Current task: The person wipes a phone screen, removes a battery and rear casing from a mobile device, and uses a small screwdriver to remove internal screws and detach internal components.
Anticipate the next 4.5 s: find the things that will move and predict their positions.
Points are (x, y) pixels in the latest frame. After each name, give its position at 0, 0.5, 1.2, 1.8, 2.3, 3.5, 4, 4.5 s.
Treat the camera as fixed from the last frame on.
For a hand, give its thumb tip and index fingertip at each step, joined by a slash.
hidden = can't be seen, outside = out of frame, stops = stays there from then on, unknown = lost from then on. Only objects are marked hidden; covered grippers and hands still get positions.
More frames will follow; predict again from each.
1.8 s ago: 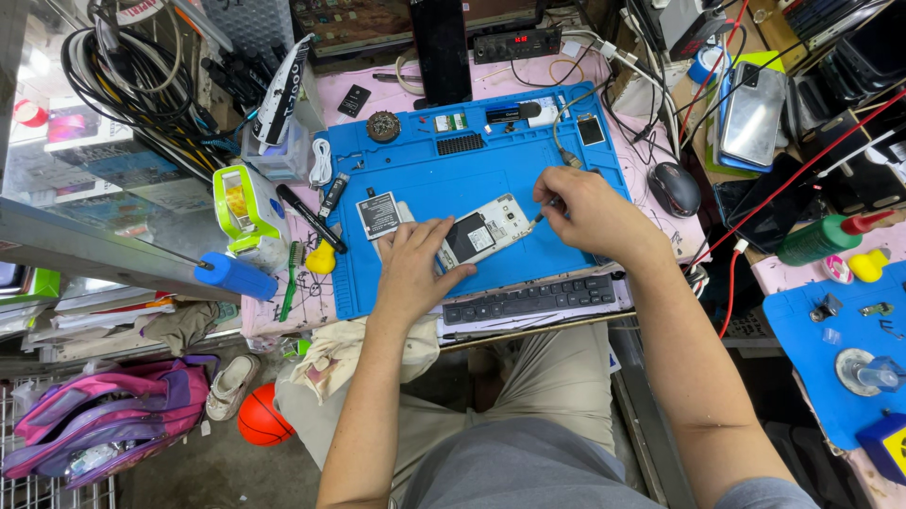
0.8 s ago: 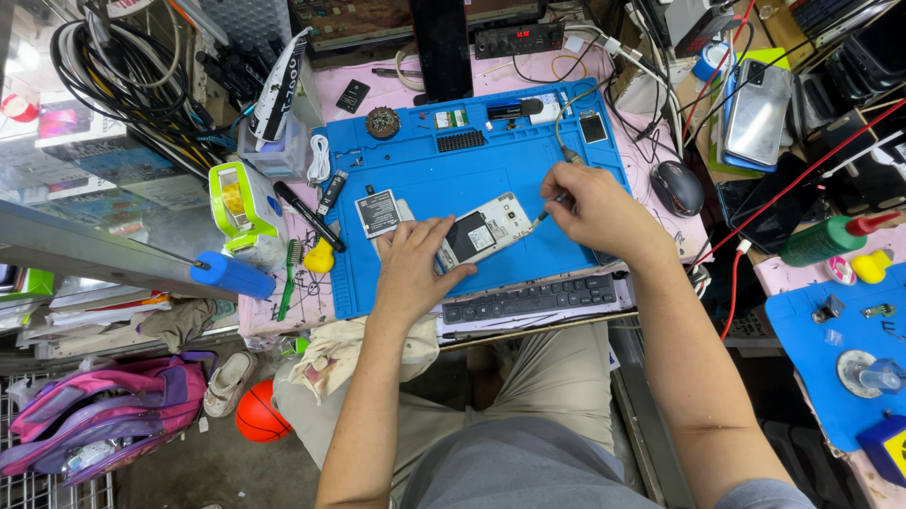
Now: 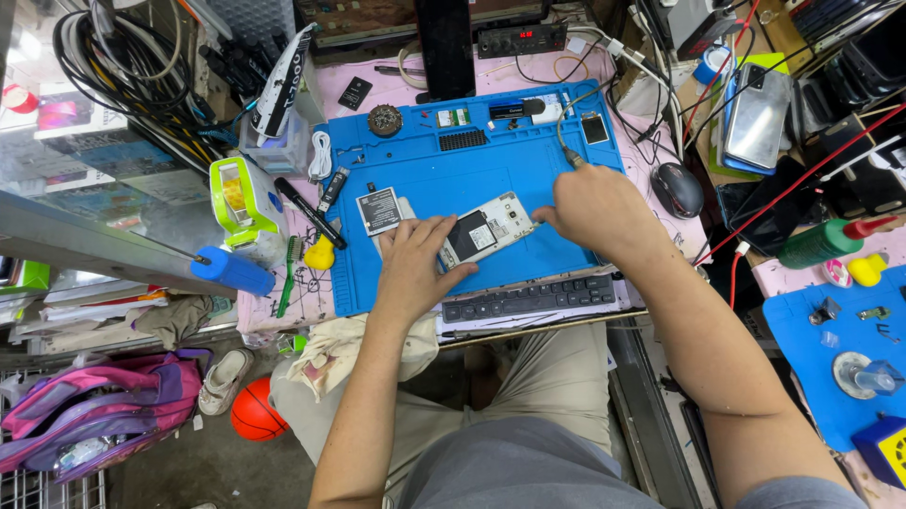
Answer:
small screwdriver: (544, 219) (540, 210) (540, 219) (542, 208) (540, 220) (546, 207) (545, 197) (547, 195)
left hand: (477, 275)/(453, 217) (476, 274)/(453, 219) (475, 275)/(452, 219) (476, 274)/(452, 219) (475, 274)/(451, 220) (476, 275)/(457, 222) (478, 204)/(474, 202) (449, 213)/(449, 200)
right hand: (538, 221)/(577, 210) (537, 222)/(536, 206) (538, 220)/(563, 210) (537, 225)/(531, 203) (537, 215)/(566, 198) (544, 221)/(540, 208) (549, 203)/(548, 194) (549, 205)/(546, 196)

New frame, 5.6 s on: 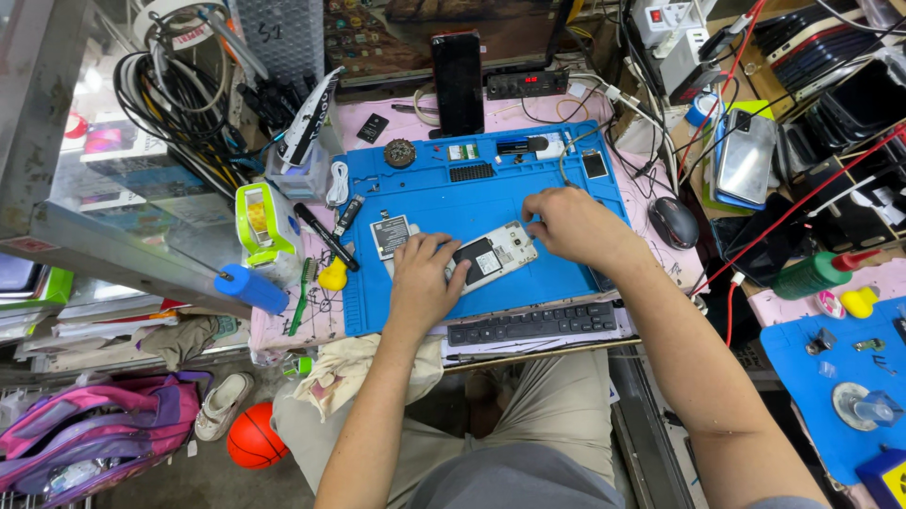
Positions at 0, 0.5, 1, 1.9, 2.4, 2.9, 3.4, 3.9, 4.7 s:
left hand: (466, 267)/(458, 244) (467, 266)/(458, 243) (467, 266)/(459, 244) (462, 259)/(462, 241) outside (448, 503)/(505, 431) (462, 264)/(462, 247) (513, 249)/(508, 241) (487, 291)/(454, 241)
right hand: (534, 231)/(529, 221) (526, 228)/(524, 214) (529, 229)/(559, 219) (528, 231)/(538, 215) (525, 239)/(518, 213) (544, 230)/(509, 218) (536, 224)/(540, 220) (530, 227)/(529, 219) (538, 209)/(538, 204)

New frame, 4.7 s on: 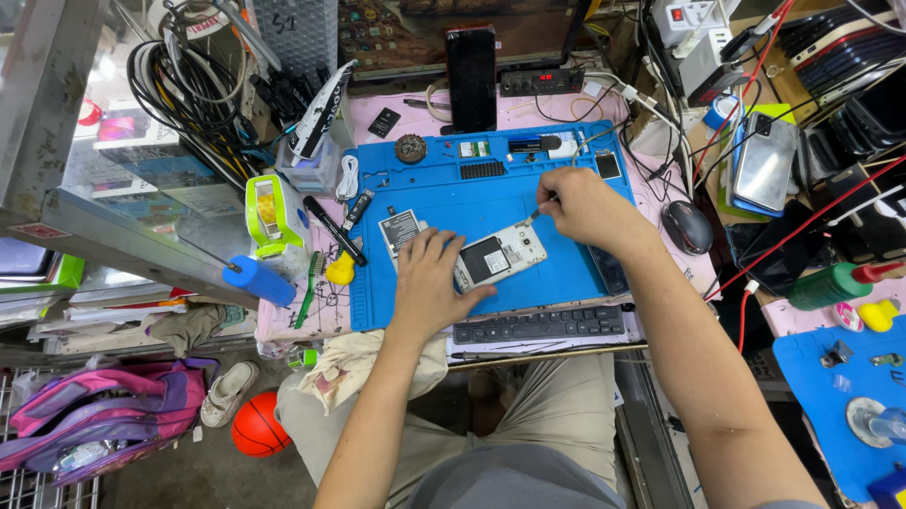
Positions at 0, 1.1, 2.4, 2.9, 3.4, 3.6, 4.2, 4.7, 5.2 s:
small screwdriver: (544, 206) (558, 230) (553, 234) (554, 235) (556, 232) (556, 232) (549, 238) (550, 229) (548, 239)
left hand: (493, 291)/(460, 240) (491, 313)/(473, 256) stops
right hand: (546, 209)/(546, 205) (564, 233)/(562, 229) (555, 238)/(561, 232) (556, 235)/(561, 231) (559, 233)/(564, 229) (558, 234)/(562, 231) (542, 230)/(577, 229) (553, 244)/(542, 215) (550, 234)/(587, 227)

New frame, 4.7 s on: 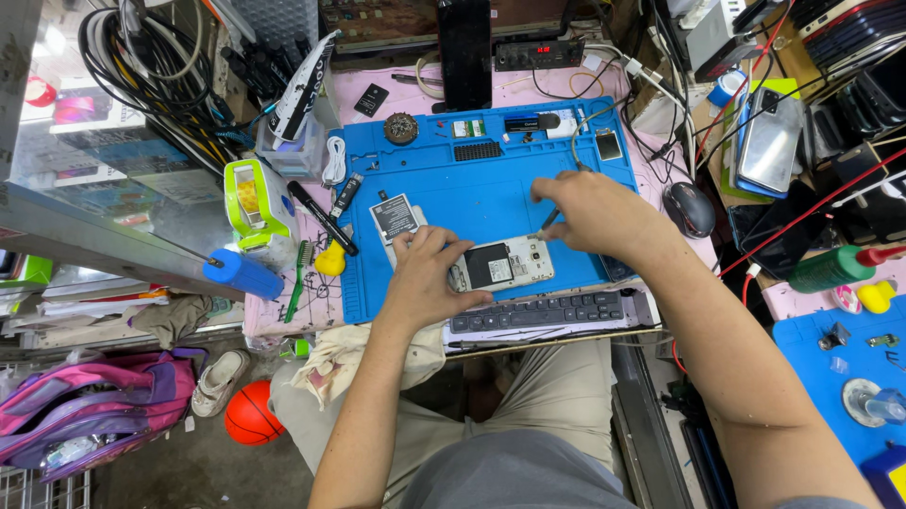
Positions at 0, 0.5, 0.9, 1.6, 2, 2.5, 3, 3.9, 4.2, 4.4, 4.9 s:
small screwdriver: (549, 219) (547, 228) (544, 224) (547, 226) (545, 226) (545, 222) (553, 220) (560, 215) (539, 231) (515, 245) (499, 270)
left hand: (489, 307)/(470, 248) (488, 308)/(469, 248) (488, 307)/(469, 249) (487, 305)/(468, 248) (486, 305)/(468, 248) (488, 304)/(468, 247) (492, 288)/(472, 247) (456, 217)/(464, 197) (473, 310)/(459, 249) (480, 308)/(465, 253) (460, 299)/(463, 253)
right hand: (552, 235)/(541, 204) (549, 223)/(587, 216) (548, 236)/(544, 224) (545, 226)/(578, 218) (540, 223)/(582, 213) (539, 215)/(551, 202) (569, 230)/(544, 215) (559, 220)/(560, 213) (533, 236)/(538, 229) (507, 257)/(508, 249) (499, 277)/(500, 269)

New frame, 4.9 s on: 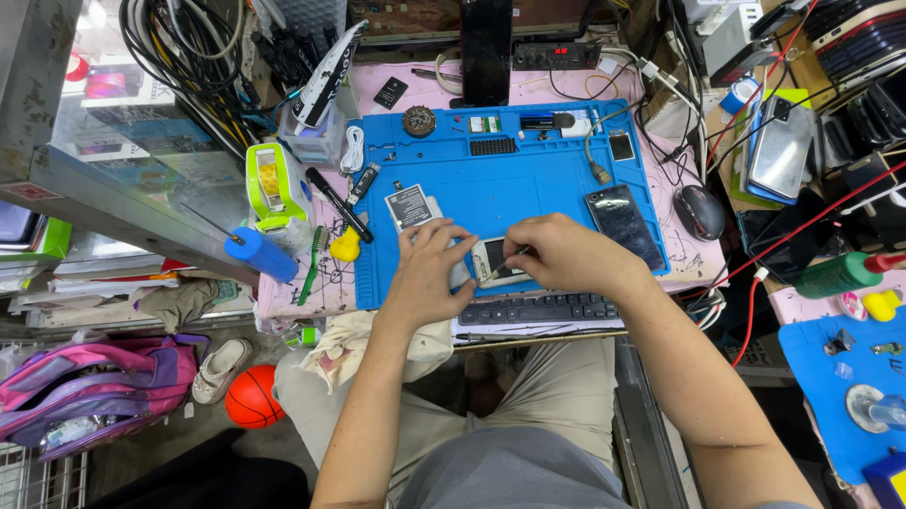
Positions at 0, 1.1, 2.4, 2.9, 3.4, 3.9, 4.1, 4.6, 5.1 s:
white smartphone with open back: (510, 260) (490, 261) (483, 266) (487, 256) (484, 255) (490, 272) (488, 271) (490, 261) (525, 251)
small screwdriver: (512, 259) (501, 265) (487, 263) hidden hidden hidden hidden (498, 263) (555, 220)
left hand: (471, 287)/(475, 242) (484, 282)/(475, 242) (480, 276)/(475, 246) (487, 295)/(486, 275) (488, 292)/(483, 277) (489, 292)/(487, 277) (490, 289)/(485, 273) (489, 286)/(483, 280) (488, 267)/(481, 261)
right hand: (512, 266)/(513, 257) (509, 273)/(507, 268) (488, 277)/(493, 259) (491, 276)/(514, 268) (486, 263)/(495, 245) (498, 279)/(484, 261) (500, 289)/(478, 267) (500, 274)/(497, 263) (557, 224)/(552, 215)

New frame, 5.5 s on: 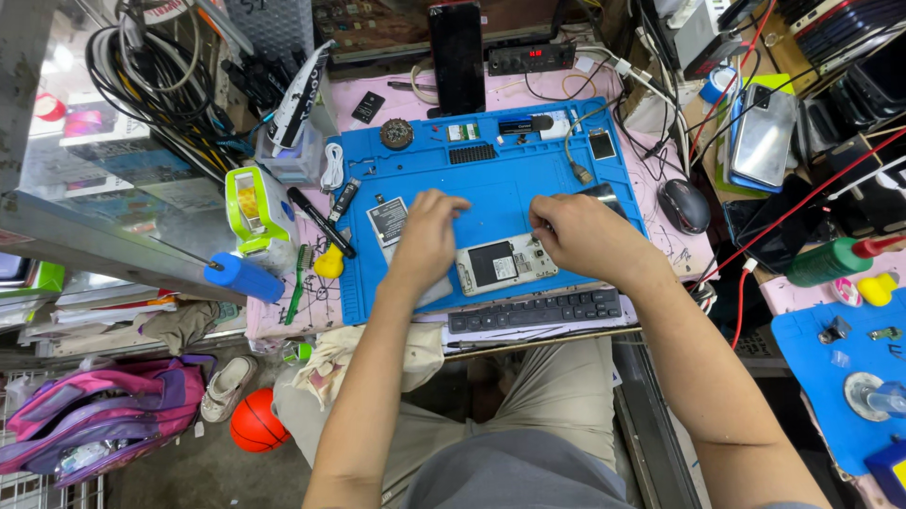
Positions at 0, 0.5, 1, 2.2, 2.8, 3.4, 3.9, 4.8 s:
white smartphone with open back: (507, 263) (490, 266) (490, 267) (490, 266) (488, 267) (491, 270) stops
small screwdriver: (544, 226) (479, 235) (470, 236) (465, 237) (464, 243) hidden hidden hidden
left hand: (450, 219)/(466, 208) (467, 296)/(460, 241) (465, 295)/(459, 247) (465, 294)/(458, 250) (464, 294)/(458, 247) (467, 295)/(458, 250) (464, 294)/(457, 246) (461, 246)/(473, 232)
right hand: (539, 233)/(541, 228) (476, 240)/(473, 232) (470, 240)/(465, 234) (466, 234)/(464, 230) (464, 240)/(487, 227) (453, 240)/(487, 231) (459, 240)/(488, 230) (420, 234)/(452, 209)

